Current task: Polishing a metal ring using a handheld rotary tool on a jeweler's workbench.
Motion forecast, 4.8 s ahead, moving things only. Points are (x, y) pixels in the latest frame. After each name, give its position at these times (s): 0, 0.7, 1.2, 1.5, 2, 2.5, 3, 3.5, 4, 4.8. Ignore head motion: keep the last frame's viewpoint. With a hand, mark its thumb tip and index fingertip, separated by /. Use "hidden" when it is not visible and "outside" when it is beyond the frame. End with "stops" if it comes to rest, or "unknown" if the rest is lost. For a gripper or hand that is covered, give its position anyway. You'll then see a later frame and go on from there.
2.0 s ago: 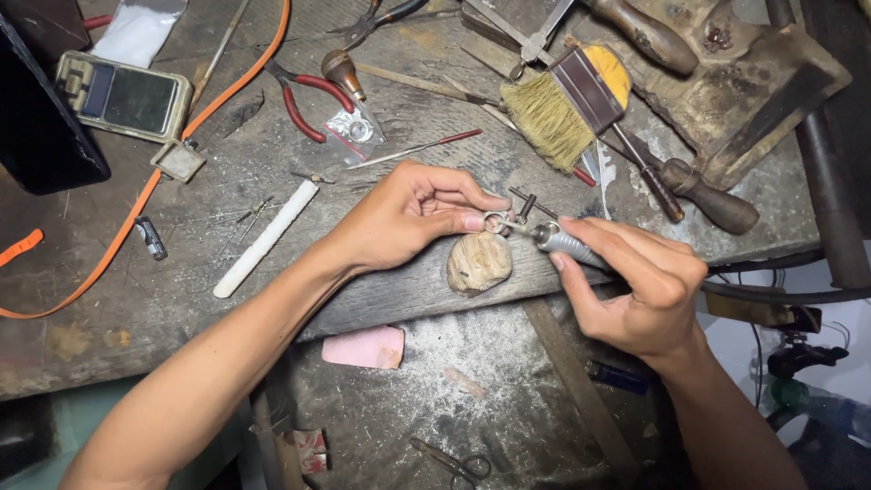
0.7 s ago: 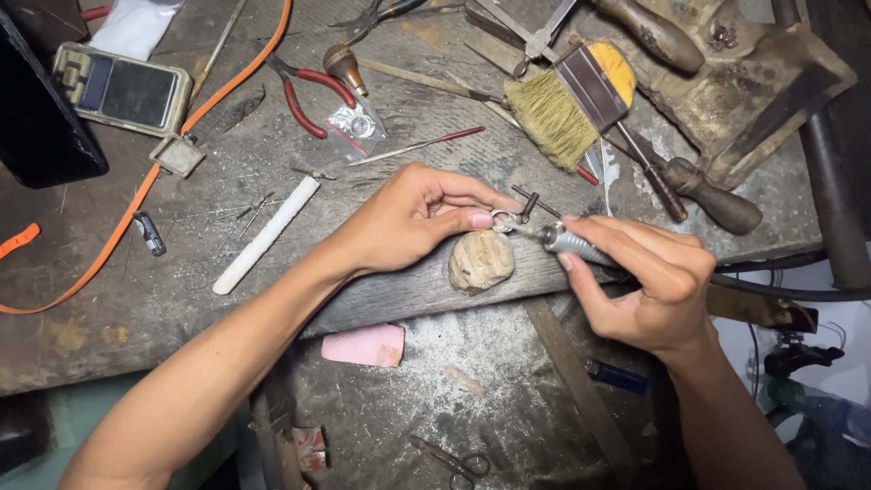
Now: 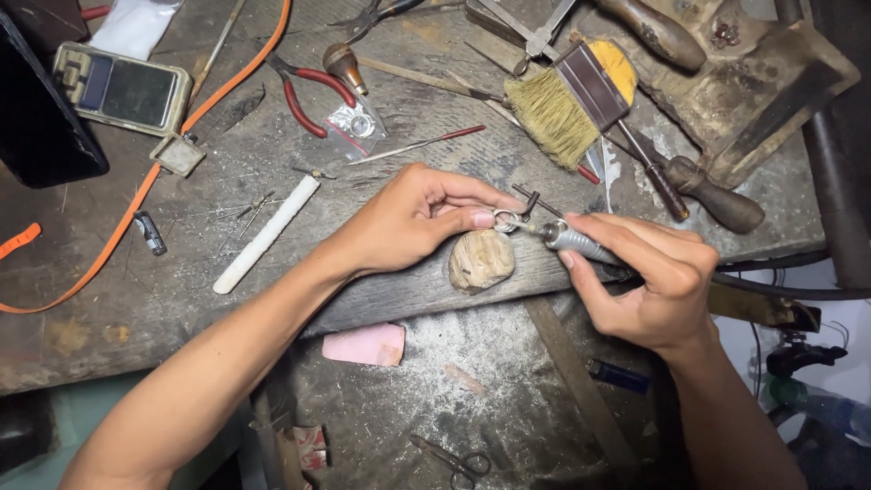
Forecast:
silver metal ring: (505, 220) (505, 221) (501, 221) (501, 221) (497, 219) (497, 217) (496, 218) (499, 201) (501, 208) (500, 210)
left hand: (495, 220)/(520, 203) (496, 219)/(520, 204) (492, 219)/(504, 218) (491, 219)/(498, 221) (486, 218)/(480, 220) (487, 222)/(478, 221) (487, 222)/(485, 220) (499, 221)/(510, 181) (503, 222)/(516, 194) (502, 225)/(513, 202)

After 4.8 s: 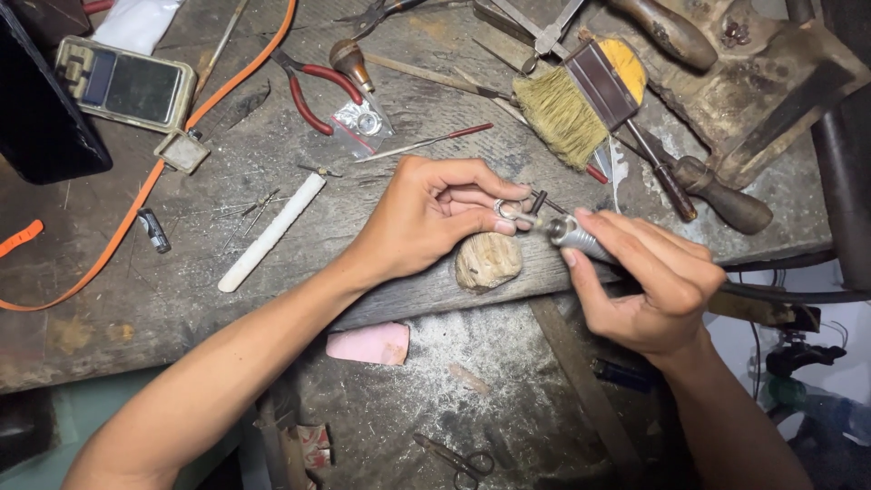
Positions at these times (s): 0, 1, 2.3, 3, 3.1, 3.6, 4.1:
silver rotary tool handpiece: (578, 237) (598, 235) (587, 240) (598, 233) (597, 234) (584, 240) (582, 240)
left hand: (511, 225)/(522, 202) (514, 223)/(532, 199) (513, 224)/(535, 201) (502, 211)/(523, 188) (509, 229)/(522, 188) (508, 228)/(508, 215) (508, 229)/(507, 214)
right hand: (575, 237)/(580, 215) (596, 234)/(603, 213) (581, 241)/(589, 220) (593, 234)/(604, 212) (590, 234)/(601, 212) (576, 241)/(584, 220) (575, 239)/(580, 217)

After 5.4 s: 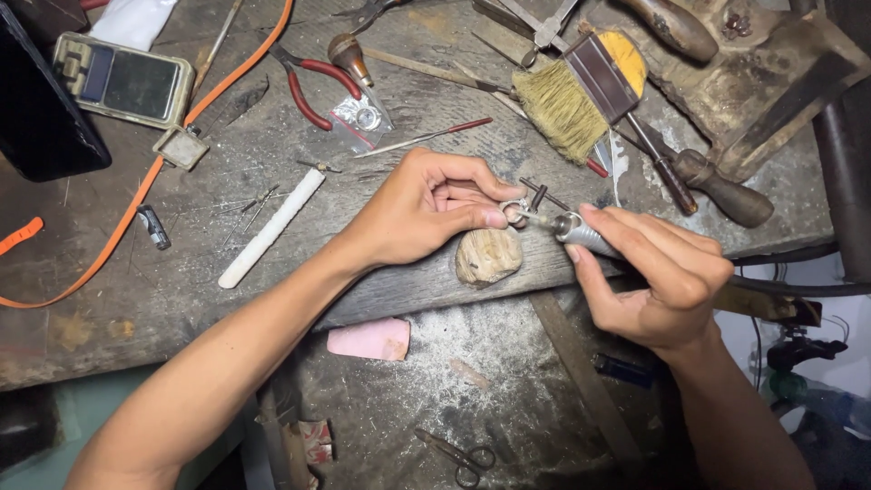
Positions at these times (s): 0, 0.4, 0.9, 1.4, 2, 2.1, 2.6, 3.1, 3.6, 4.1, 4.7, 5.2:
left hand: (508, 223)/(507, 209) (507, 223)/(506, 208) (510, 226)/(524, 189) (509, 215)/(529, 189) (509, 218)/(533, 195) (509, 216)/(535, 196) (510, 217)/(536, 197) (510, 215)/(537, 199) (510, 214)/(536, 198) (509, 214)/(535, 198) (509, 215)/(533, 198) (504, 213)/(530, 174)
right hand: (578, 233)/(586, 212) (575, 237)/(581, 219) (593, 230)/(600, 211) (582, 233)/(589, 212) (581, 231)/(589, 211) (582, 229)/(590, 208) (582, 232)/(589, 211) (579, 237)/(586, 216) (579, 237)/(582, 217) (575, 239)/(582, 218) (580, 234)/(587, 215) (597, 232)/(604, 210)

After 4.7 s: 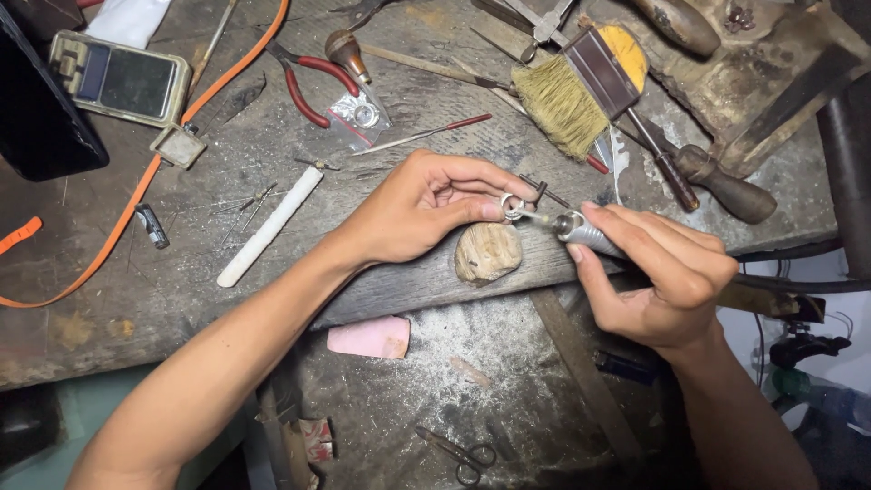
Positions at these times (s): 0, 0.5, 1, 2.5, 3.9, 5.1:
left hand: (508, 212)/(532, 194) (503, 210)/(529, 170) (504, 207)/(526, 184) stops
right hand: (580, 230)/(586, 211) (596, 228)/(604, 206) (587, 227)/(596, 207) (575, 239)/(582, 217) stops

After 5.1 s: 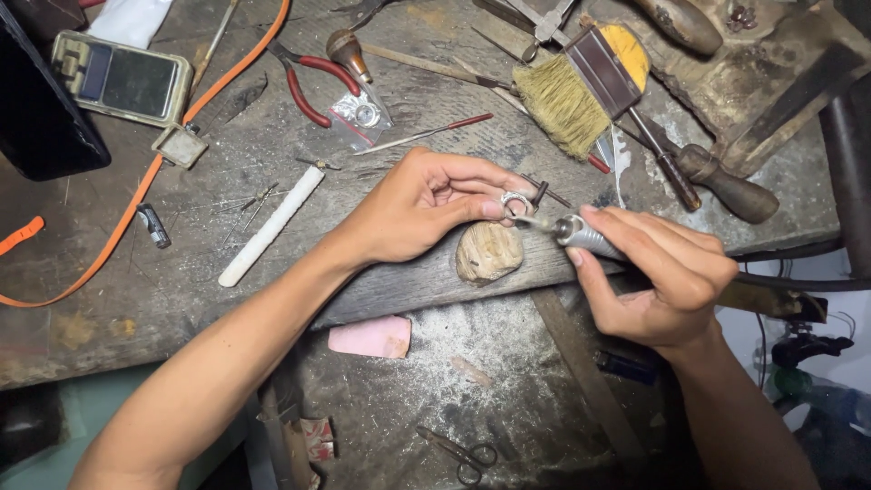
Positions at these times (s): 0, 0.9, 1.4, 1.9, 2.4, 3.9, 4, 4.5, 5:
silver metal ring: (516, 206) (506, 187) (496, 186) (498, 187) (497, 191) (499, 194) (497, 190) (491, 181) (499, 177)
silver rotary tool handpiece: (585, 235) (596, 208) stops
left hand: (506, 210)/(531, 185) (503, 209)/(506, 168) (500, 201)/(514, 178) (498, 202)/(516, 135) (498, 204)/(522, 143) (504, 208)/(517, 177) (504, 208)/(513, 176) (505, 215)/(499, 167) (488, 178)/(509, 158)
right hand: (581, 235)/(586, 214) (588, 210)/(603, 188) (586, 211)/(597, 184) (580, 210)/(592, 182) stops

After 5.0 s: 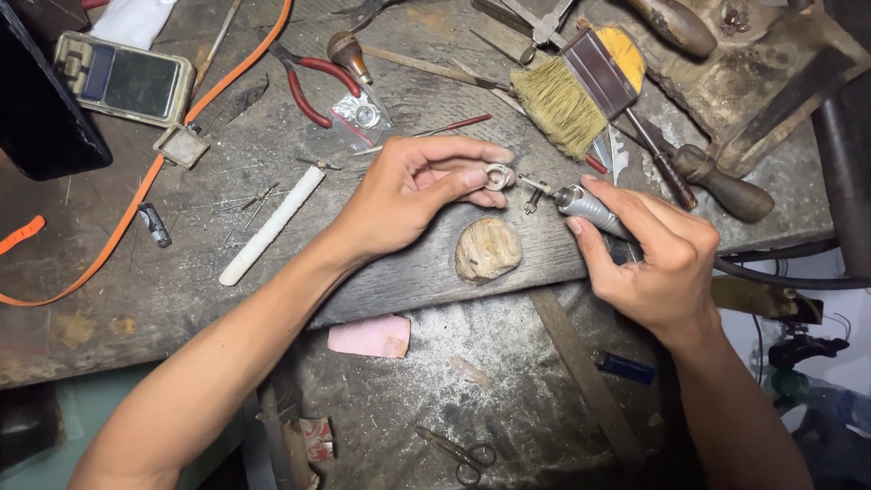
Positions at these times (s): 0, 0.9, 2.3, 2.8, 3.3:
silver metal ring: (498, 177) (505, 194) (507, 202) (508, 202) (506, 195)
silver rotary tool handpiece: (588, 207) (578, 221) (575, 232) (577, 230) (582, 225)
left hand: (487, 177)/(508, 158) (495, 208)/(514, 174) (497, 211)/(507, 200) (494, 209)/(507, 198) (501, 207)/(527, 180)
right hand: (577, 211)/(585, 184) (568, 223)/(578, 201) (561, 234)/(569, 210) (564, 232)/(571, 208) (572, 227)/(582, 203)

